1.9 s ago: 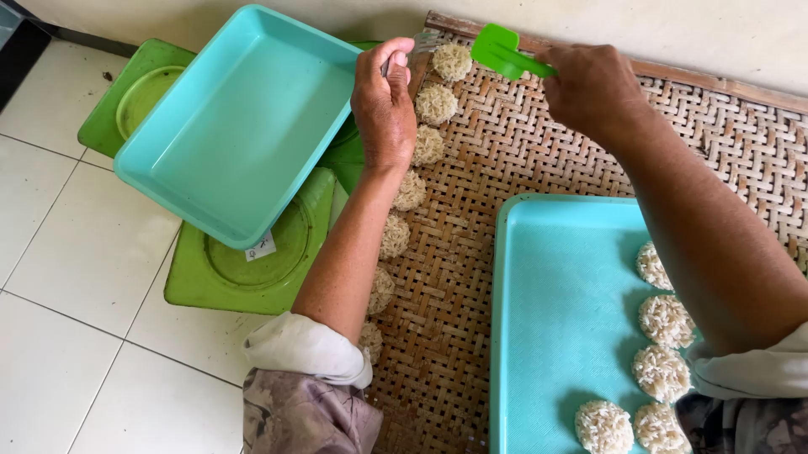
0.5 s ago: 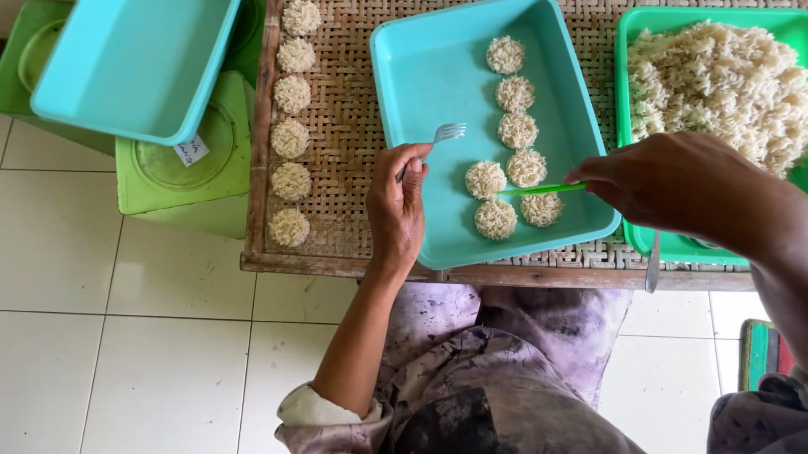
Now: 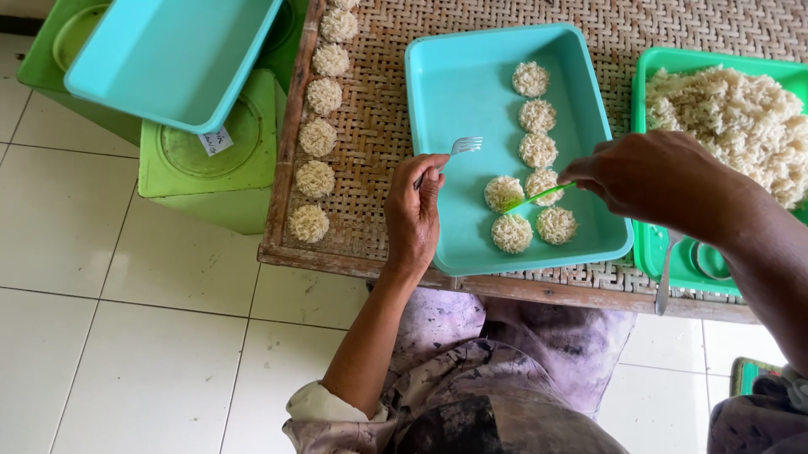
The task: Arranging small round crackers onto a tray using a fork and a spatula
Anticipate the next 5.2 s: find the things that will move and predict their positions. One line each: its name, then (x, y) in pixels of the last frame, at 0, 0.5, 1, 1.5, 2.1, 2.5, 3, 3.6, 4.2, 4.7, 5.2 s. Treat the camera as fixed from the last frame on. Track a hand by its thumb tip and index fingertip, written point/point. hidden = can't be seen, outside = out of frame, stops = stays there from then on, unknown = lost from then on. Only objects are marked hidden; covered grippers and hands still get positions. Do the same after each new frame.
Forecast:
green plastic spatula: (537, 197) (511, 154) (466, 144) (509, 59) (456, 87) (477, 75) (502, 96) (492, 48) (494, 67) (502, 63) (491, 69)
metal fork: (448, 155) (425, 112) (416, 110) (405, 93) (397, 83) (399, 79) (419, 79) (413, 82) (426, 86) (417, 83) (416, 82)
round rice cracker: (504, 193) (449, 119) (466, 69) stops
left hand: (437, 172)/(446, 159) (410, 140)/(416, 124) (392, 138)/(402, 118) (388, 134)/(390, 112) (379, 116)/(385, 97) (386, 109)/(389, 91) (418, 100)/(422, 85) (396, 94)/(405, 82) (417, 83)/(416, 81) (397, 66)/(403, 71) (388, 65)/(395, 70)
right hand: (579, 185)/(566, 179) (550, 147)/(533, 145) (532, 171)/(492, 148) (548, 71)/(529, 58) (490, 57)/(474, 58) (524, 45)/(504, 45) (568, 80)/(526, 85) (567, 61)/(525, 48) (566, 87)/(529, 71) (575, 84)/(537, 70) (565, 89)/(526, 77)

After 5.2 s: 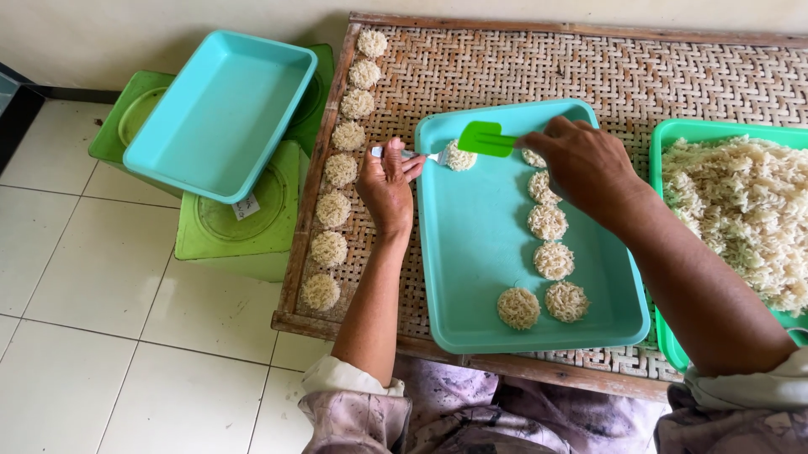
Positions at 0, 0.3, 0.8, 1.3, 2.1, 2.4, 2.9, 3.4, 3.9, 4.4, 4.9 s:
green plastic spatula: (492, 140) (492, 144) (519, 156) (491, 168) (452, 56) (432, 42) (423, 39) (436, 12) (402, 18) (444, 7) (441, 30)
metal fork: (419, 155) (410, 151) (401, 146) (391, 147) (335, 57) (368, 22) (388, 34) (366, 17) (346, 28) (348, 32) (355, 35)
round rice cracker: (460, 155) (460, 155) (460, 155) (448, 149) (412, 35) (398, 29) (397, 24) (395, 33) stops
left hand: (392, 142)/(400, 144) (383, 141)/(394, 140) (372, 148)/(381, 139) (353, 151)/(368, 142) (295, 58)/(307, 44) (336, 20)/(336, 9) (365, 29)/(368, 21) (335, 25)/(341, 12) (319, 35)/(323, 26) (321, 38)/(327, 28) (327, 40)/(332, 29)
right hand: (566, 159)/(527, 147) (559, 161)/(523, 148) (569, 153)/(545, 150) (534, 191)/(514, 176) (492, 76)/(475, 59) (458, 52)/(444, 43) (450, 50)/(439, 49) (474, 25)/(455, 9) (438, 3)/outside (485, 5)/outside (469, 26)/(467, 25)

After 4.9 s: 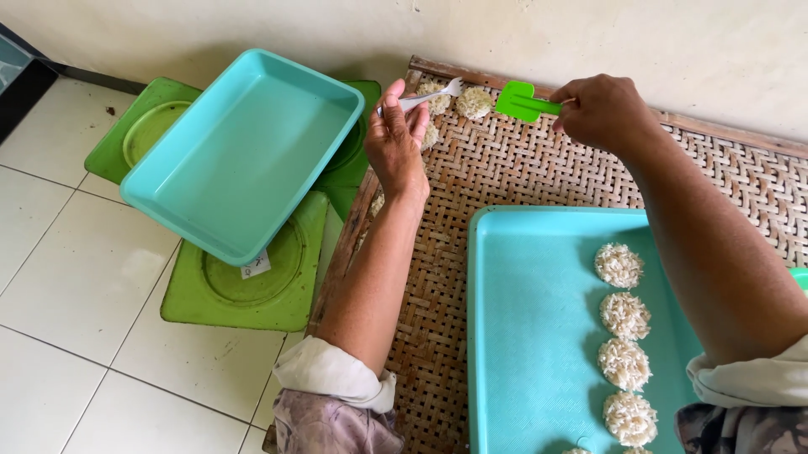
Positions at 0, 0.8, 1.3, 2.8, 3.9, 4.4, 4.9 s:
green plastic spatula: (525, 103) (569, 124) outside outside (617, 421) (620, 268) (544, 272)
metal fork: (425, 98) (452, 126) (541, 414) outside (474, 416) (453, 389) (448, 386)
round rice cracker: outside outside outside (560, 438) (556, 350) (552, 297) (552, 297)
left hand: (392, 100)/(398, 84) (419, 129)/(430, 114) (503, 425)/(521, 406) outside (405, 449)/(426, 392) (389, 433)/(407, 379) (386, 430)/(406, 377)
right hand: (562, 109)/(557, 104) (632, 181)/(624, 171) outside outside (705, 447)/(648, 416) (684, 277)/(663, 262) (621, 268)/(574, 256)

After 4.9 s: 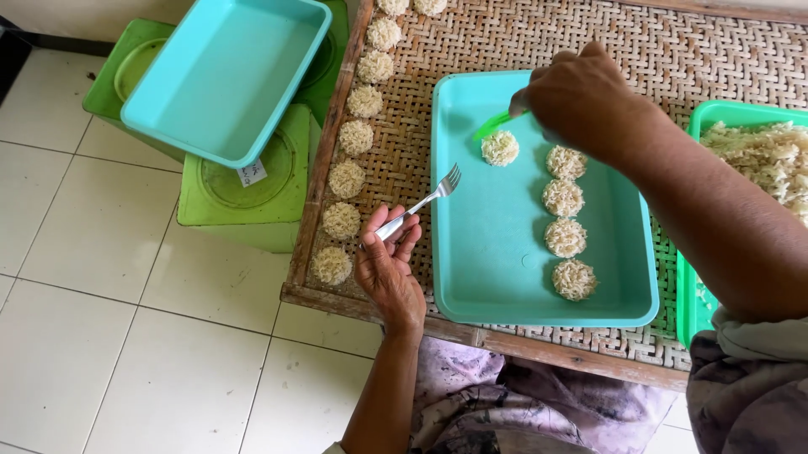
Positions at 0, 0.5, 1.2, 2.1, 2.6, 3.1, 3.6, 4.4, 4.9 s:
green plastic spatula: (494, 124) (508, 134) (527, 127) (548, 119) (565, 160) (526, 110) (476, 111) (536, 182) (501, 154)
metal fork: (417, 207) (417, 208) (419, 213) (419, 207) (434, 185) (404, 182) (405, 183) (427, 140) (427, 128)
round rice cracker: (500, 148) (500, 148) (500, 148) (500, 148) (515, 165) (477, 145) (477, 145) (477, 145) (468, 125)
left hand: (370, 239)/(384, 209) (371, 241)/(384, 209) (371, 246)/(383, 215) (377, 235)/(389, 205) (419, 201)/(417, 187) (378, 206)/(379, 192) (377, 209)/(379, 194) (409, 166)/(408, 154) (395, 164)/(402, 151)
right hand: (554, 104)/(517, 104) (567, 109)/(541, 112) (594, 111)/(557, 109) (614, 107)/(568, 105) (616, 151)/(599, 150) (566, 125)/(553, 99) (511, 105)/(505, 100) (582, 199)/(568, 184) (538, 186)/(528, 167)

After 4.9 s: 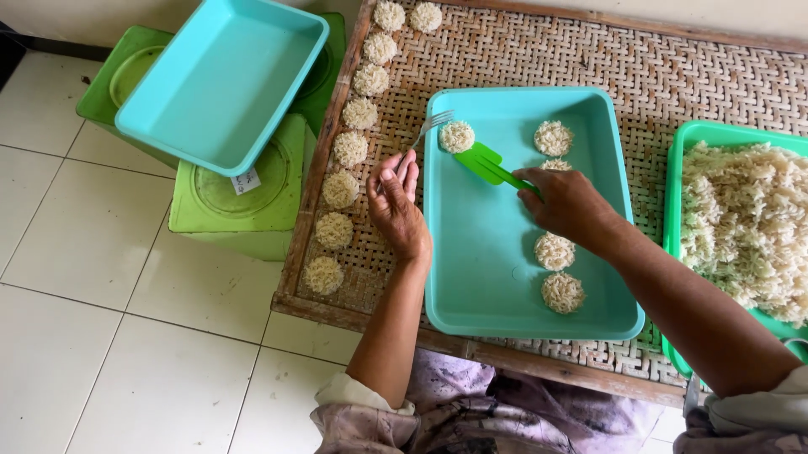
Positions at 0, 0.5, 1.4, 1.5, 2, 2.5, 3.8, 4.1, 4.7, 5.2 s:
green plastic spatula: (490, 166) (485, 135) (440, 52) (441, 52) (449, 54) (453, 38) (400, 52) (404, 43) (441, 9) (422, 25)
metal fork: (418, 139) (396, 107) (410, 46) (412, 43) (411, 49) (356, 22) (331, 31) (330, 31) (333, 30) (335, 36)
round rice cracker: (457, 136) (452, 111) (414, 39) stops
left hand: (386, 172)/(394, 160) (356, 157)/(366, 143) (399, 64)/(402, 54) (398, 63)/(403, 56) (401, 65)/(407, 59) (338, 74)/(345, 58) (311, 81)/(320, 65) (310, 81)/(318, 65) (314, 82)/(321, 67) (318, 85)/(324, 68)
right hand: (524, 198)/(515, 180) (516, 162)/(504, 140) (461, 63)/(455, 53) (461, 62)/(457, 53) (474, 57)/(470, 52) (484, 52)/(473, 36) (439, 18)/(412, 29) (440, 23)/(417, 27) outside (468, 7)/(443, 13)

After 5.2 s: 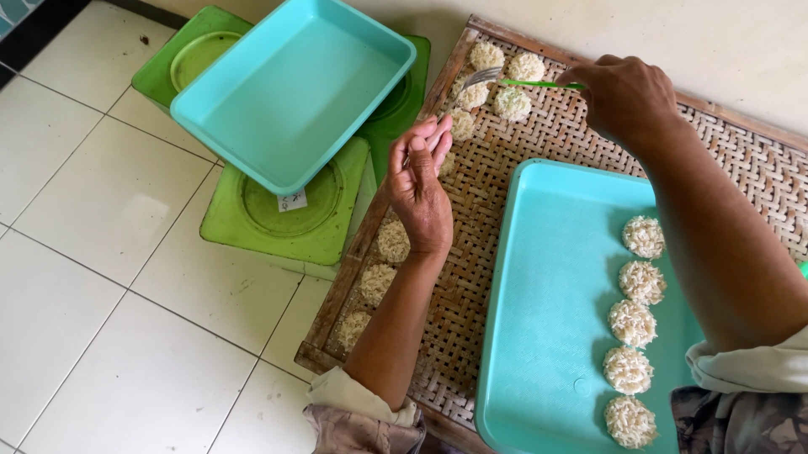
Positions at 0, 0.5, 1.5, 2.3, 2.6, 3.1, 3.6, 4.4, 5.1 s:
green plastic spatula: (533, 83) (589, 90) outside outside outside (673, 449) outside (786, 324) (787, 306)
metal fork: (457, 95) (494, 151) (536, 227) (650, 354) (643, 378) (626, 375) (647, 371) (674, 258) (678, 252)
turquoise plastic tray: (610, 318) (610, 318) (610, 318) (610, 318) (610, 318) (636, 333) (678, 374) stops
left hand: (421, 145)/(432, 126) (454, 197)/(466, 177) (484, 244)/(499, 232) (600, 405)/(614, 380) (600, 436)/(611, 407) (578, 414)/(597, 398) (578, 404)/(601, 375) (631, 248)/(647, 245) (625, 244)/(637, 234)
right hand: (595, 79)/(562, 76) (654, 126)/(632, 84) outside outside outside outside outside outside outside

